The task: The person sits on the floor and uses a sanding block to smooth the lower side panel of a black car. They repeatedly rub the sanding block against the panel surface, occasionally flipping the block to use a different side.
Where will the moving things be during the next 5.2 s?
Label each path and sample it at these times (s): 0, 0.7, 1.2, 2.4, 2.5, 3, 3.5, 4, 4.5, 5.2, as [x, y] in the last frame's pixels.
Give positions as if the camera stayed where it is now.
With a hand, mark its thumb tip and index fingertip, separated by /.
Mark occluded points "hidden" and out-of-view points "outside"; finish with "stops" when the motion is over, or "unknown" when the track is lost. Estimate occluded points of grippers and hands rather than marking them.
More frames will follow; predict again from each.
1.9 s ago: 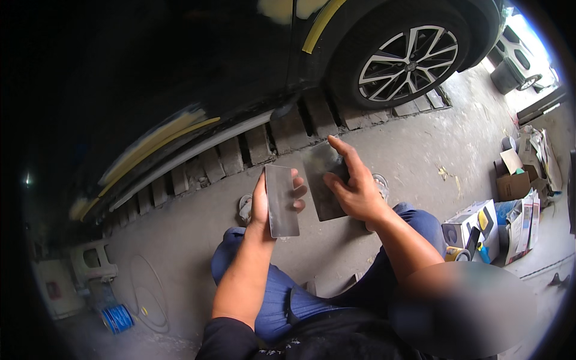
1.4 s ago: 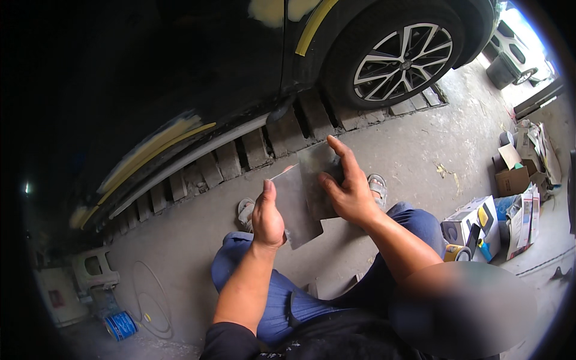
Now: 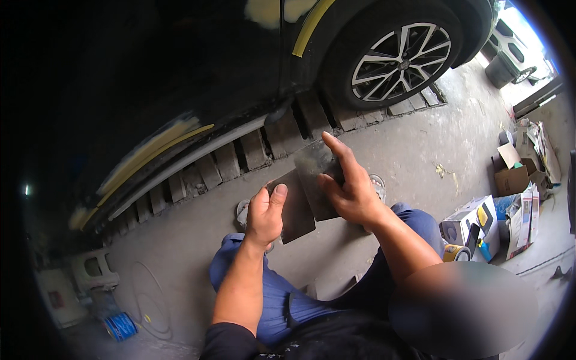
dark metal putty spreader: [292, 206] [289, 209] [298, 216] [261, 198] [267, 197] [276, 211] [278, 207] [277, 208] [282, 200] [294, 212]
shiny stained metal putty spreader: [320, 179] [350, 167] [335, 177] [326, 178] [321, 182] [298, 200] [310, 195] [311, 199] [324, 178] [300, 176]
left hand: [280, 186]/[290, 183] [288, 191]/[282, 189] [294, 195]/[291, 193] [230, 174]/[268, 156] [235, 175]/[266, 154] [259, 188]/[267, 163] [266, 192]/[269, 168] [266, 192]/[272, 169] [269, 189]/[279, 166] [281, 186]/[284, 180]
right hand: [325, 180]/[327, 135] [352, 163]/[353, 118] [335, 179]/[323, 140] [327, 178]/[322, 146] [323, 184]/[317, 150] [298, 194]/[297, 160] [309, 185]/[308, 150] [309, 188]/[306, 156] [323, 172]/[327, 137] [305, 194]/[287, 174]

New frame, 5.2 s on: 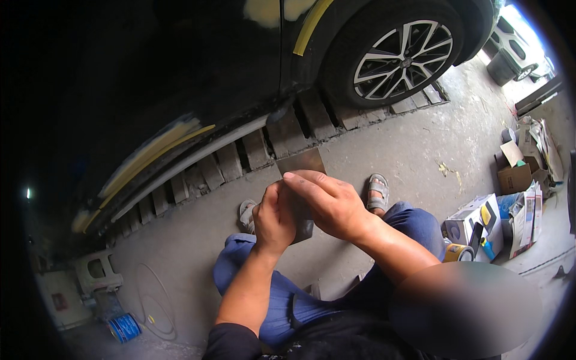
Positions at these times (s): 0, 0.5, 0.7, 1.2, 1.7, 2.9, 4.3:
dark metal putty spreader: [298, 214] [302, 214] [307, 216] [305, 215] [304, 214] [278, 196] [284, 198]
shiny stained metal putty spreader: [303, 178] [312, 176] [315, 176] [316, 176] [316, 176] [332, 171] [319, 178]
left hand: [284, 188]/[287, 181] [294, 197]/[293, 181] [291, 195]/[295, 181] [291, 195]/[294, 187] [289, 192]/[288, 189] [247, 175]/[251, 176] [291, 201]/[284, 184]
right hand: [308, 196]/[290, 176] [310, 192]/[296, 172] [313, 192]/[300, 173] [313, 190]/[301, 172] [319, 184]/[305, 171] [327, 177]/[322, 152] [306, 194]/[303, 177]

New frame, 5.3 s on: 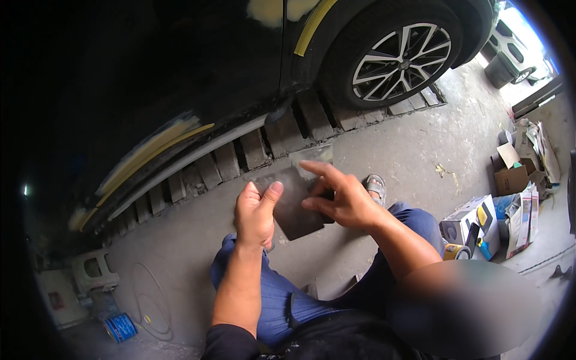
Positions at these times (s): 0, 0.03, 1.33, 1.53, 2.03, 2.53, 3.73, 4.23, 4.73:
dark metal putty spreader: [290, 203] [291, 206] [282, 219] [261, 215] [277, 220] [276, 207] [313, 196] [296, 190] [335, 169]
shiny stained metal putty spreader: [315, 180] [316, 178] [306, 176] [302, 190] [298, 182] [271, 170] [286, 192] [276, 189] [270, 187]
left hand: [278, 183]/[279, 182] [281, 185]/[282, 184] [290, 183]/[289, 191] [256, 168]/[263, 176] [282, 177]/[288, 171] [252, 169]/[257, 166] [283, 185]/[284, 166] [269, 180]/[275, 168] [247, 172]/[272, 156]
right hand: [310, 205]/[305, 161] [310, 204]/[306, 159] [323, 178]/[327, 138] [321, 187]/[315, 152] [326, 172]/[327, 144] [292, 228]/[290, 184] [306, 186]/[314, 150] [307, 216]/[294, 168] [346, 183]/[324, 135]

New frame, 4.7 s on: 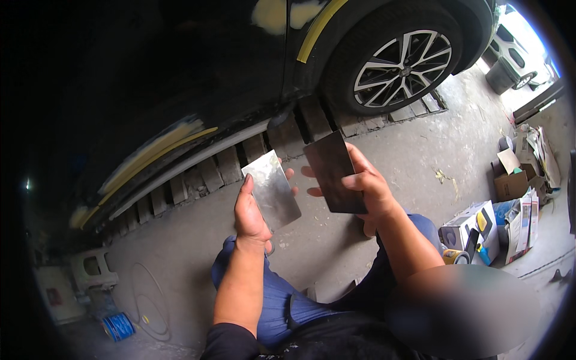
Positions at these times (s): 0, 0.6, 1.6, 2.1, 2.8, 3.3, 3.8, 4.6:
dark metal putty spreader: [335, 174] [280, 212] [280, 207] [281, 206] [285, 196] [282, 199] stops
shiny stained metal putty spreader: [272, 190] [275, 183] [279, 181] [280, 182] [282, 173] [279, 175] [281, 176] [284, 176]
left hand: [249, 175]/[275, 160] [246, 181]/[274, 158] [249, 187]/[282, 163] [250, 190]/[286, 163] [257, 183]/[293, 163] [250, 184]/[288, 164] [251, 181]/[290, 162] [256, 182]/[292, 164]
right hand: [346, 187]/[325, 140] [295, 216]/[285, 182] [291, 216]/[284, 182] [294, 209]/[288, 177] [296, 192]/[293, 159] [293, 201]/[284, 173] [289, 206]/[283, 174] [290, 211]/[284, 178]

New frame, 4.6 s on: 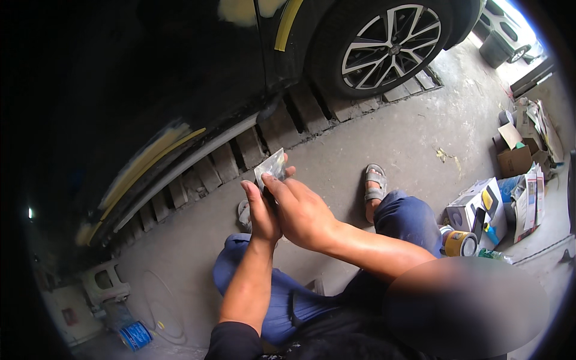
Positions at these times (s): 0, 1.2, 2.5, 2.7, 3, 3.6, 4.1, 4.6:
dark metal putty spreader: [271, 200] [274, 184] [277, 187] [277, 185] [272, 187] [269, 200] [272, 182] [271, 189]
shiny stained metal putty spreader: [271, 172] [287, 215] [292, 222] [292, 223] [288, 221] [275, 174] [280, 162] [278, 165]
left hand: [242, 181]/[279, 157] [250, 186]/[289, 161] [252, 182]/[293, 163] [249, 182]/[291, 164] [248, 182]/[292, 165] [238, 186]/[285, 166] [246, 185]/[285, 160] [244, 186]/[283, 160]
right hand: [281, 207]/[270, 174] [277, 178]/[277, 138] [275, 181]/[272, 142] [281, 180]/[275, 141] [281, 182]/[275, 148] [282, 200]/[272, 168] [281, 184]/[276, 151] [280, 193]/[274, 163]

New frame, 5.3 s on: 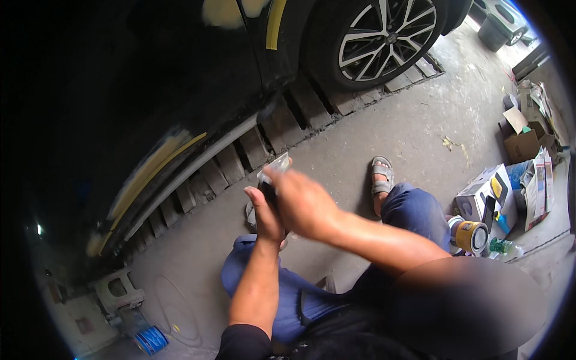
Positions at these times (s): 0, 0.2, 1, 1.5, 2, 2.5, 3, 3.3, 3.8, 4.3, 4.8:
dark metal putty spreader: [270, 194] [275, 183] [323, 161] [312, 185] [314, 191] [343, 162] [332, 171] [323, 187] [328, 177] [343, 166] [337, 191]
shiny stained metal putty spreader: [275, 168] [289, 216] [292, 200] [287, 209] [291, 213] [287, 196] [292, 221] [285, 216] [276, 202] [286, 199] [292, 202]
left hand: [241, 187]/[284, 162] [244, 188]/[289, 162] [269, 180]/[300, 176] [287, 188]/[288, 180] [291, 191]/[292, 183] [277, 181]/[276, 184] [303, 185]/[302, 179] [295, 178]/[293, 185] [257, 162]/[269, 171] [275, 177]/[275, 170] [285, 183]/[283, 177]
right hand: [283, 195]/[268, 167] [284, 176]/[274, 146] [315, 143]/[315, 114] [295, 172]/[293, 145] [297, 180]/[290, 149] [327, 144]/[324, 115] [315, 157]/[310, 132] [306, 179]/[298, 152] [312, 166]/[305, 141] [330, 149]/[333, 93] [315, 172]/[297, 132]

